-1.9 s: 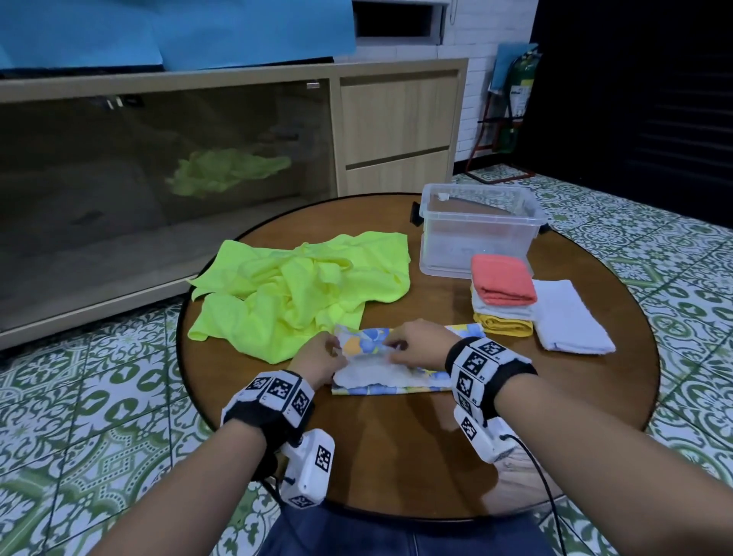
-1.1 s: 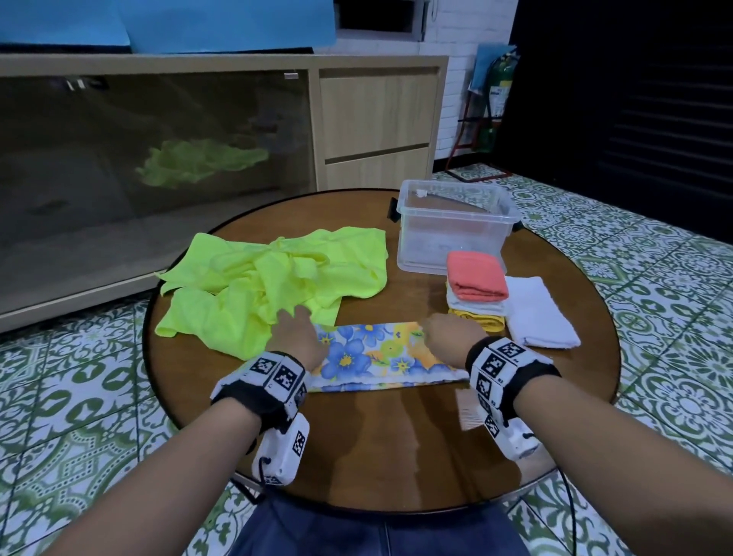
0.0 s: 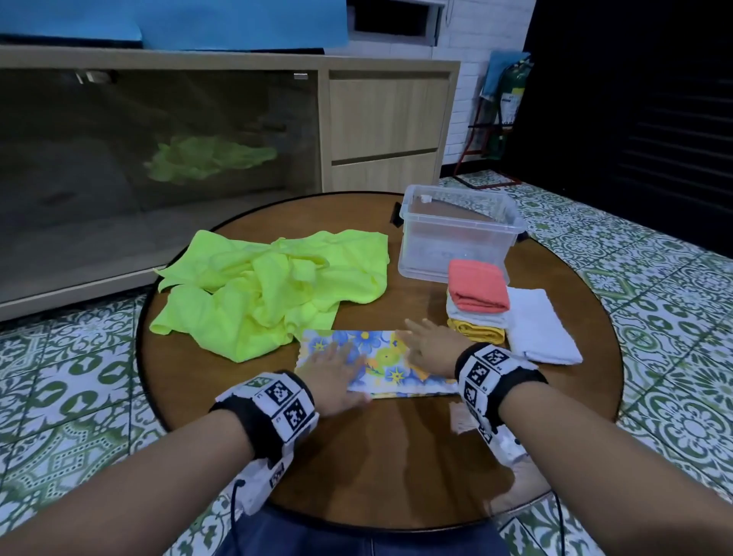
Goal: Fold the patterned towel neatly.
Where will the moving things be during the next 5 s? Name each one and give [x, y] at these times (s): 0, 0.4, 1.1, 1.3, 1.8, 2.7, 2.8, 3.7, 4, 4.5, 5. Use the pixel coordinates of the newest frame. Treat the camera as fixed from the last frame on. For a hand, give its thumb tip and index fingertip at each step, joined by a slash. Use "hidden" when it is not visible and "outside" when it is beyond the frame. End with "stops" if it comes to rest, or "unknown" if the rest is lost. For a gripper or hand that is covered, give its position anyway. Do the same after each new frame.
floral patterned towel: [379, 362] [374, 401] [372, 394] [376, 390] [388, 348] [391, 323] [391, 320] [391, 326] [395, 327] [392, 316] [390, 323]
left hand: [370, 393]/[363, 349] [364, 360]/[378, 352] [381, 379]/[378, 342] [394, 376]/[379, 338] [394, 349]/[386, 317] [366, 327]/[360, 326] [366, 314]/[365, 316] [357, 326]/[353, 326] [367, 332]/[379, 309] [373, 333]/[379, 324] [367, 305]/[355, 297]
right hand: [407, 352]/[399, 332] [418, 354]/[427, 359] [386, 365]/[385, 331] [393, 358]/[395, 323] [391, 364]/[396, 333] [401, 360]/[399, 346] [409, 336]/[405, 326] [418, 331]/[431, 342] [418, 330]/[426, 330] [400, 359]/[403, 327] [414, 311]/[420, 319]

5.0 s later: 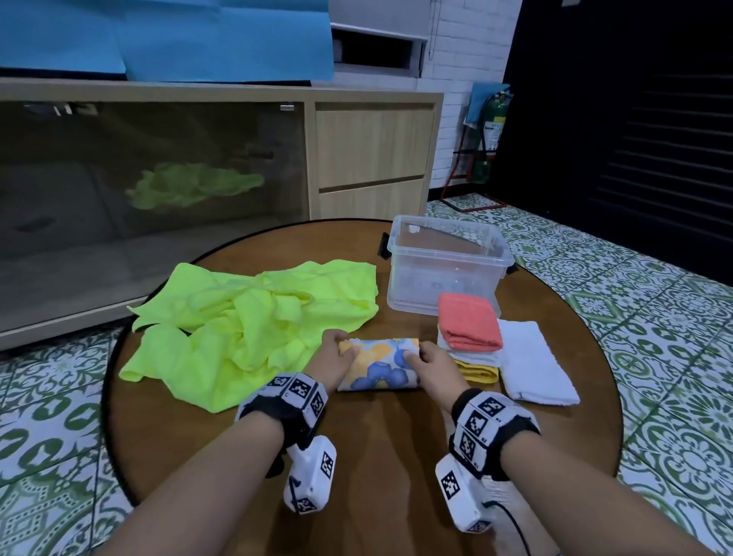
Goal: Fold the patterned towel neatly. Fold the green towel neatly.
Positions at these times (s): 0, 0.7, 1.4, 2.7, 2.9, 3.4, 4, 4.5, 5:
floral patterned towel: [379, 365] [384, 365] [381, 366] [402, 335] [418, 327] [420, 316] [415, 317] [408, 319] [408, 319]
neon green towel: [292, 306] [292, 306] [292, 306] [309, 299] [310, 300] [315, 300] [335, 265] [371, 290] [386, 278]
left hand: [355, 345]/[343, 335] [363, 344]/[349, 338] [383, 384]/[370, 339] [323, 312]/[320, 316] [298, 295]/[311, 283] [298, 275]/[303, 276] [291, 237]/[296, 233] [211, 218]/[234, 215] [283, 134]/[300, 131]
right hand: [404, 351]/[410, 361] [403, 347]/[413, 345] [380, 379]/[388, 342] [386, 358]/[377, 333] [407, 351]/[397, 327] [378, 340]/[386, 307] [386, 207]/[381, 213] [453, 263]/[462, 267] [445, 167]/[449, 142]

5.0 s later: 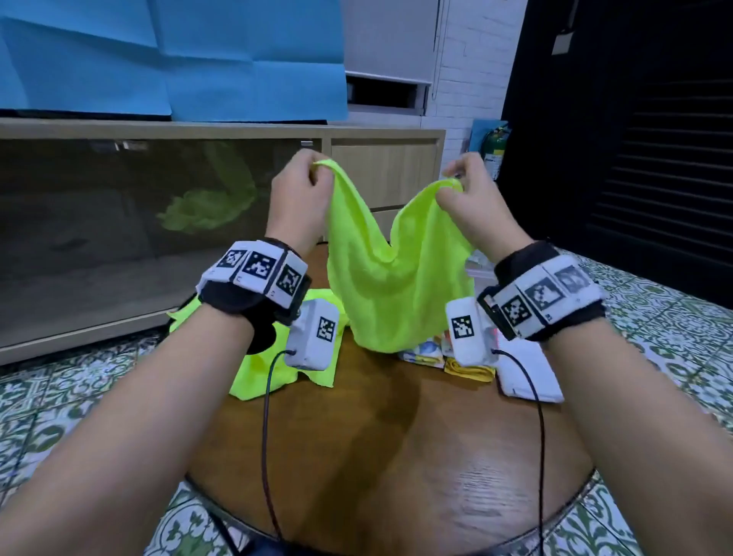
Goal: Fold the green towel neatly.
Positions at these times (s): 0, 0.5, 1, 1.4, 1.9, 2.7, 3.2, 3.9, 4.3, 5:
neon green towel: [395, 281] [369, 341] [397, 221] [380, 379] [373, 396] [391, 400] [385, 389] [385, 399] [382, 387] [351, 366]
left hand: [319, 166]/[330, 164] [323, 169]/[323, 172] [332, 54]/[314, 57] [292, 318]/[284, 310] [323, 344]/[325, 350] [406, 317]/[412, 310] [389, 313]/[385, 313] [402, 328]/[400, 325] [363, 291]/[368, 295] [337, 278]/[343, 249]
right hand: [441, 191]/[444, 172] [477, 171]/[475, 153] [487, 103]/[497, 86] [471, 312]/[469, 317] [436, 343]/[432, 331] [408, 341]/[400, 343] [409, 321]/[413, 316] [395, 329]/[408, 336] [425, 339]/[448, 353] [409, 284]/[417, 264]

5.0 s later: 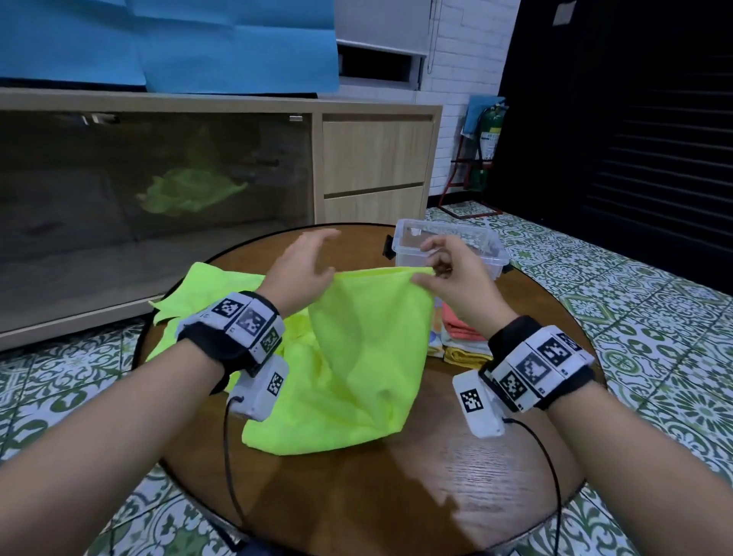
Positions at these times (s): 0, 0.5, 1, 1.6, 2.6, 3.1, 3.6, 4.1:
neon green towel: [349, 361] [347, 342] [345, 258] [350, 269] [386, 400] [367, 385] [367, 399] [385, 383]
left hand: [334, 267]/[340, 235] [392, 220]/[390, 219] [324, 54]/[324, 54] [212, 157]/[208, 159] [316, 364]/[315, 358] [455, 411]/[452, 411] [501, 421]/[493, 418] [406, 316]/[408, 317]
right hand: [412, 274]/[420, 252] [387, 313]/[382, 305] [386, 364]/[388, 346] [502, 267]/[495, 280] [459, 374]/[457, 364] [526, 422]/[523, 420] [516, 449]/[534, 450] [449, 327]/[442, 322]

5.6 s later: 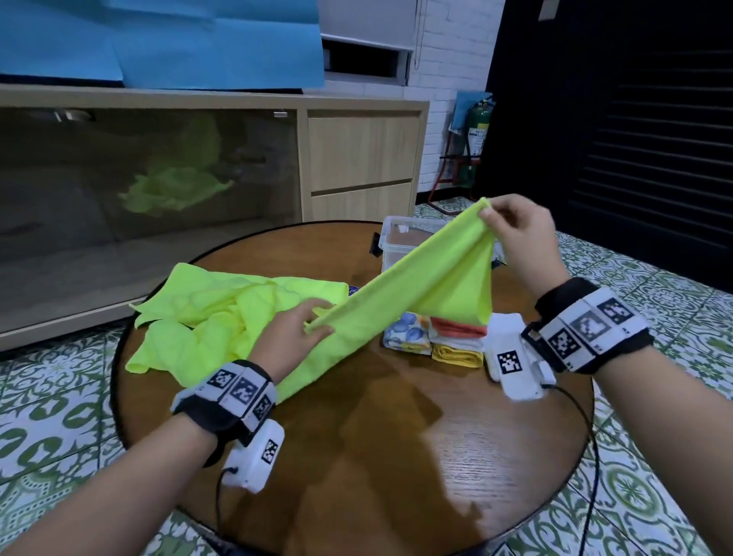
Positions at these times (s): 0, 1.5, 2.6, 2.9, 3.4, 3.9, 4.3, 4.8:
neon green towel: [389, 298] [370, 326] [378, 389] [380, 384] [380, 416] [377, 421] [369, 420] [358, 418]
left hand: [335, 321]/[331, 303] [214, 237]/[233, 246] [344, 393]/[348, 357] [356, 466]/[367, 407] [286, 407]/[317, 404] [313, 397]/[332, 375] [370, 404]/[353, 369] [329, 414]/[299, 376]
right hand: [482, 209]/[477, 206] [524, 254]/[524, 250] [412, 380]/[403, 346] [382, 422]/[392, 381] [424, 429]/[443, 414] [424, 398]/[427, 359] [373, 415]/[383, 376] [403, 432]/[404, 388]

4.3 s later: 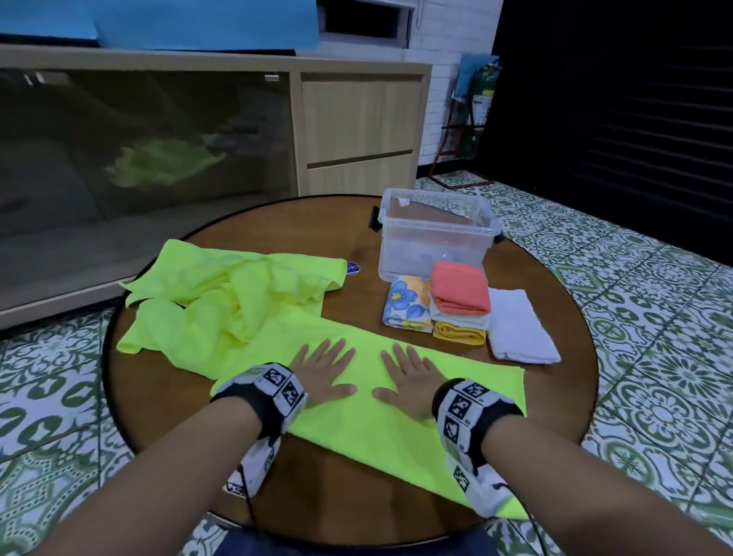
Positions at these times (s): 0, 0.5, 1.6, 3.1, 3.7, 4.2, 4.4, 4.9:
neon green towel: [369, 399] [357, 397] [369, 365] [390, 393] [385, 382] stops
crumpled pile of neon green towels: [227, 302] [227, 302] [227, 302] [227, 302] [228, 283] stops
left hand: [370, 384]/[352, 347] [327, 394]/[296, 355] [340, 363]/[315, 330] [345, 376]/[320, 333] [319, 305]/[300, 289] [341, 353]/[335, 313] [339, 383]/[324, 341] [325, 384]/[293, 347]
right hand: [373, 394]/[383, 354] [403, 411]/[404, 366] [394, 385]/[404, 346] [444, 381]/[452, 345] [446, 366]/[453, 339] [440, 373]/[451, 338] [437, 389]/[453, 353] [464, 380]/[484, 349]

